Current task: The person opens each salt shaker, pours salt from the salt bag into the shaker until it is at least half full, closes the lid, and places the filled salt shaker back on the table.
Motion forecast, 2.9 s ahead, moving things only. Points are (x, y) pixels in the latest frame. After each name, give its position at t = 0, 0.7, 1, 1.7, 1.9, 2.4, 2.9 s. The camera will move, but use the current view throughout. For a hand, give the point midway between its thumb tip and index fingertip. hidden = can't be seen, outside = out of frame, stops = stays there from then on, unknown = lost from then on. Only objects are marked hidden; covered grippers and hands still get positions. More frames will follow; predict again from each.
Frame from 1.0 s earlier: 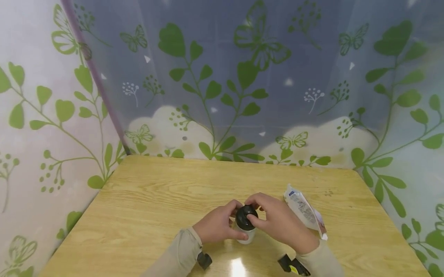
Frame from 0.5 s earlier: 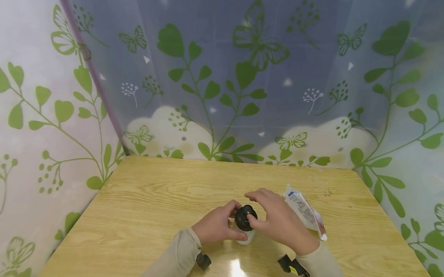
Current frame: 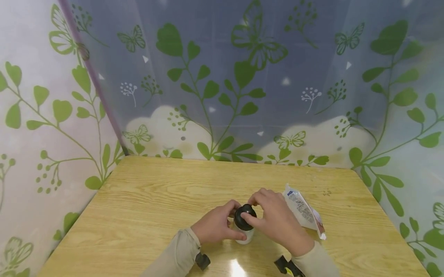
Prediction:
right hand: (243, 206) (242, 208) (243, 207) (242, 210) (242, 213) (242, 217) (242, 213)

